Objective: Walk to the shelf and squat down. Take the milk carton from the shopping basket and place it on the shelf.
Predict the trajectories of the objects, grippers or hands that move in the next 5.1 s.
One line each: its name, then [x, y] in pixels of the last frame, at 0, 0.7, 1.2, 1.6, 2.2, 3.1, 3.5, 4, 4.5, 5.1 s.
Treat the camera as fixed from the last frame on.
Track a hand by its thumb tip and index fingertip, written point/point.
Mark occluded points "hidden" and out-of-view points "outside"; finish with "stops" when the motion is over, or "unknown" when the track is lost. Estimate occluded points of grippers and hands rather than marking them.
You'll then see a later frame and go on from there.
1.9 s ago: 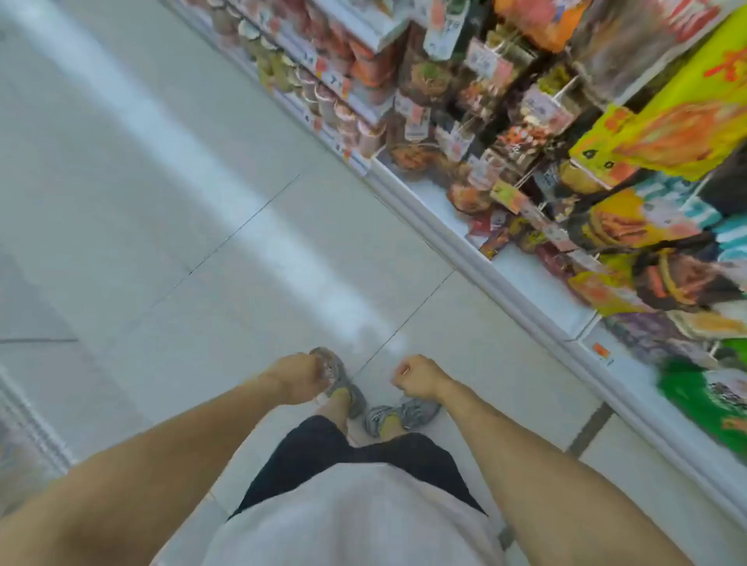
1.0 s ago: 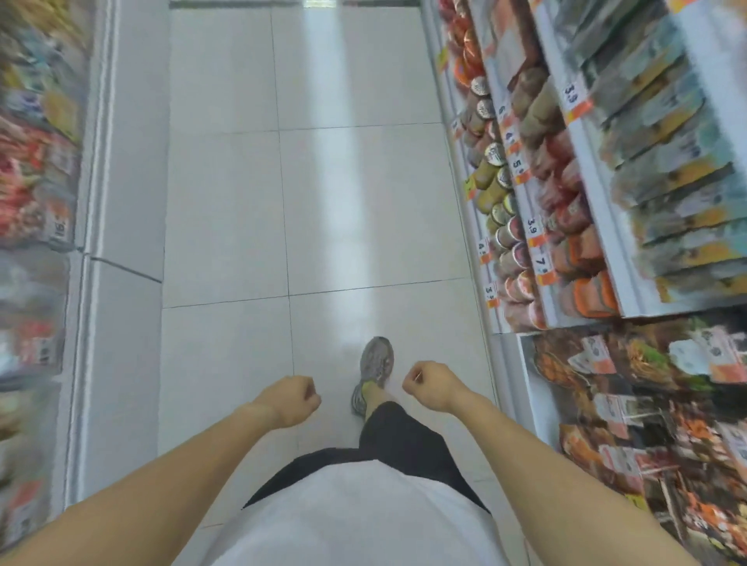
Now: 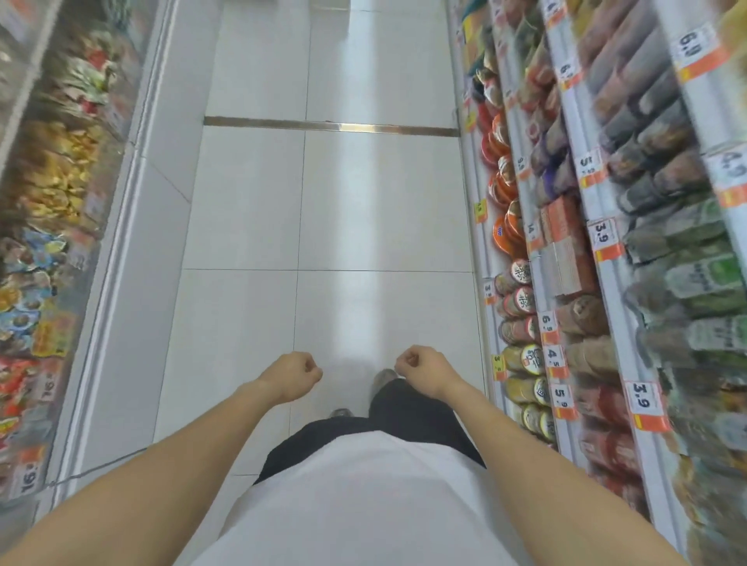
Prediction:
left hand: [318, 370]/[313, 377] [336, 140]/[333, 151] [338, 9]/[335, 21] outside outside outside outside outside outside outside
right hand: [401, 367]/[400, 369] [395, 135]/[400, 141] [387, 3]/[388, 11] outside outside outside outside outside outside outside

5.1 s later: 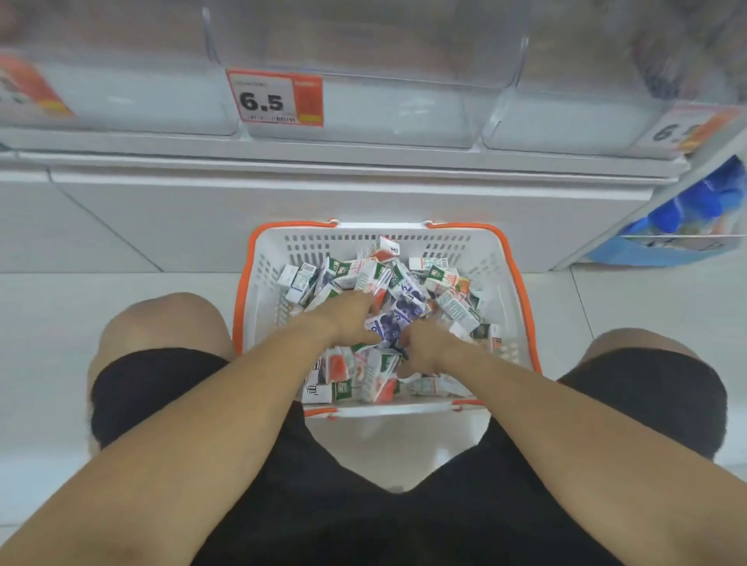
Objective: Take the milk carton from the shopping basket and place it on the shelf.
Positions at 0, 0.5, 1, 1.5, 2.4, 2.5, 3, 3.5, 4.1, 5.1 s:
pink peach drink carton: hidden hidden hidden hidden [424, 285] [423, 281] [257, 106] outside outside outside
purple grape drink carton: hidden hidden hidden hidden [370, 366] [366, 363] [236, 180] [57, 86] [5, 113] [249, 36]
left hand: [379, 337]/[375, 308] [376, 332]/[363, 310] [359, 323]/[339, 308] [341, 369]/[311, 351] [389, 346]/[373, 338] [387, 338]/[377, 330] [233, 139]/[246, 150] [9, 14]/[30, 23] [31, 109]/outside [314, 99]/outside
right hand: [400, 371]/[415, 358] [397, 379]/[392, 351] [394, 365]/[395, 355] [361, 373]/[374, 342] [476, 304]/[466, 262] [480, 294]/[462, 249] [278, 84]/[240, 3] outside outside [225, 59]/[269, 45]

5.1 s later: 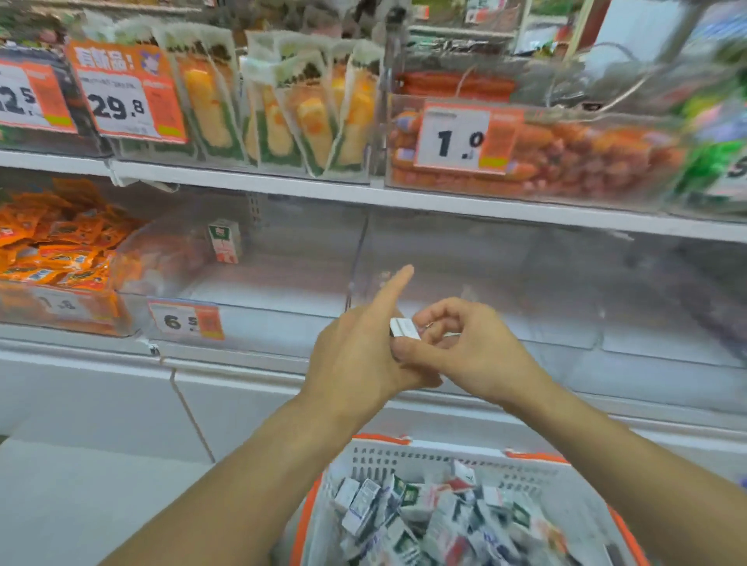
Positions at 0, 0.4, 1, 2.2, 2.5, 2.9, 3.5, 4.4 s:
purple grape drink carton: [404, 330] [556, 340] [637, 282] [593, 281] [593, 281] hidden hidden hidden
pink peach drink carton: hidden [452, 529] [452, 529] [452, 529] [452, 529] [457, 527] [443, 500] [440, 416]
purple grape drink carton: hidden hidden hidden hidden hidden hidden [536, 532] [502, 410]
left hand: [446, 374]/[415, 262] [558, 384]/[537, 332] [526, 355]/[532, 347] [553, 349]/[561, 341] [469, 500]/[464, 482] [470, 541]/[439, 491] [457, 504]/[427, 478] [484, 409]/[459, 383]
right hand: [387, 349]/[413, 331] [592, 335]/[595, 326] [640, 280]/[657, 264] [614, 432]/[621, 428] [534, 549]/[529, 531] outside/[486, 530] [524, 540]/[511, 496] [485, 444]/[481, 388]

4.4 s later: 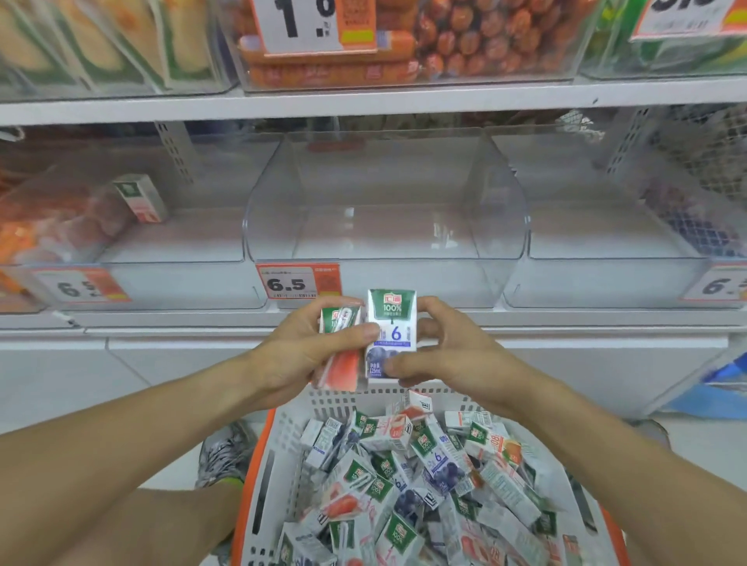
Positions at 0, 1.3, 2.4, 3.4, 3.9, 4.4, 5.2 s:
pink peach drink carton: [340, 350] [435, 329] [320, 294] [93, 197] [132, 206] stops
purple grape drink carton: [391, 335] [508, 188] stops
left hand: [380, 337]/[370, 313] [466, 344]/[443, 277] [291, 287]/[321, 279] [90, 272]/[48, 248] [94, 276]/[67, 262] [149, 303]/[161, 292] [360, 488]/[345, 460]
right hand: [387, 372]/[392, 316] [504, 198]/[514, 179] [335, 295]/[333, 275] [86, 180]/[106, 177] [118, 199]/[126, 179] [165, 286]/[154, 286] [434, 445]/[429, 420]

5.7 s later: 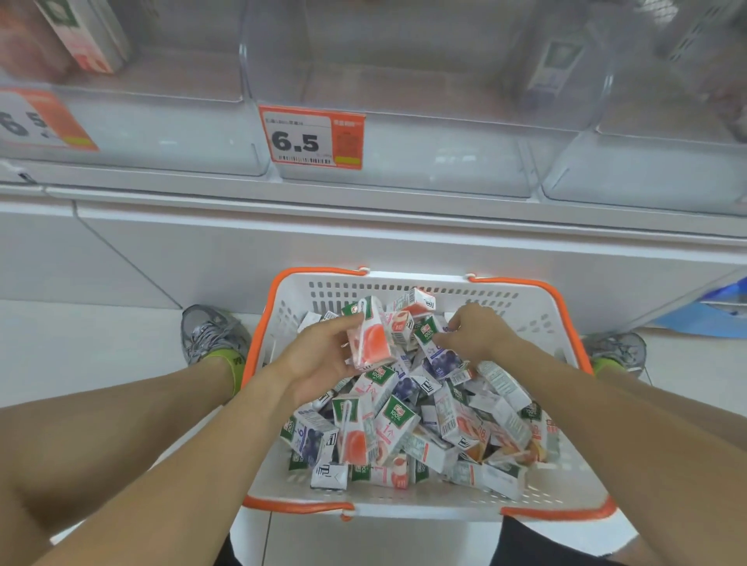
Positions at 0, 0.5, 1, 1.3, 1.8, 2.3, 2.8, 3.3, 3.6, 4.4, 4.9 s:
pink peach drink carton: [370, 334] [359, 283] [413, 186] [429, 173] [422, 189] [384, 192] [227, 200] [119, 23] [106, 38] [83, 52] [83, 52]
purple grape drink carton: [437, 345] [429, 248] [700, 34] [644, 63] [587, 67] [571, 74] [557, 81] stops
left hand: [366, 317]/[379, 319] [420, 278]/[394, 253] [504, 143]/[462, 129] [527, 118]/[482, 118] [517, 134]/[471, 126] [472, 134]/[478, 165] [122, 127]/[243, 123] [51, 109]/[9, 61] [70, 113]/[21, 73] [99, 119]/[76, 109] [361, 356]/[356, 337]
right hand: [436, 336]/[460, 347] [442, 251]/[441, 242] [737, 38]/[742, 13] [651, 75]/[681, 46] [572, 83]/[597, 60] [467, 167]/[435, 77] [235, 164]/[209, 104] outside [48, 19]/outside [141, 73]/[141, 61] [413, 333]/[409, 326]

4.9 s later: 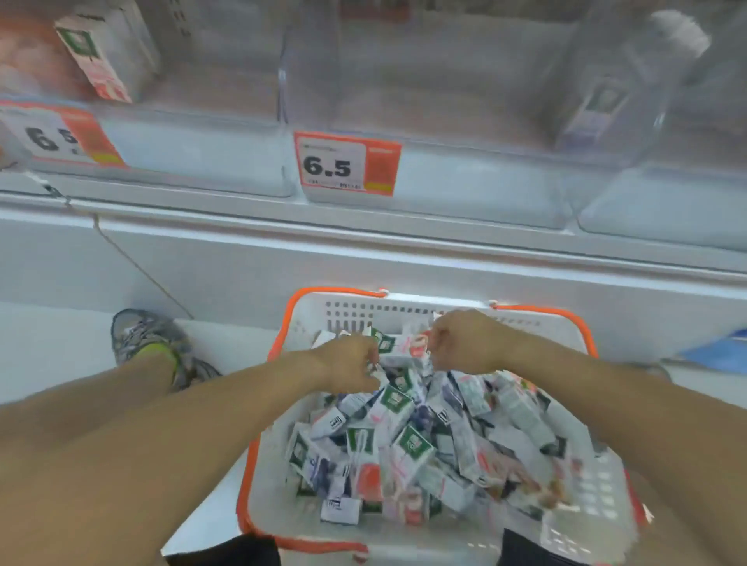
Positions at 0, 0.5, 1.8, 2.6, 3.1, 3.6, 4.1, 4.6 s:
pink peach drink carton: [365, 462] [371, 471] [413, 447] [410, 401] [446, 370] [427, 380] [422, 395] [446, 346]
pink peach drink carton: hidden hidden [453, 469] [460, 395] [475, 366] [467, 379] [453, 421] [465, 371]
left hand: [380, 384]/[374, 363] [388, 469]/[388, 422] [441, 416]/[413, 427] [391, 407]/[427, 354] [474, 357]/[458, 317] [462, 359]/[465, 321] [477, 392]/[485, 340] [458, 417]/[449, 341]
right hand: [435, 363]/[431, 355] [451, 469]/[441, 426] [456, 497]/[443, 455] [458, 435]/[464, 372] [475, 402]/[469, 330] [508, 396]/[482, 338] [486, 433]/[446, 337] [475, 399]/[458, 320]

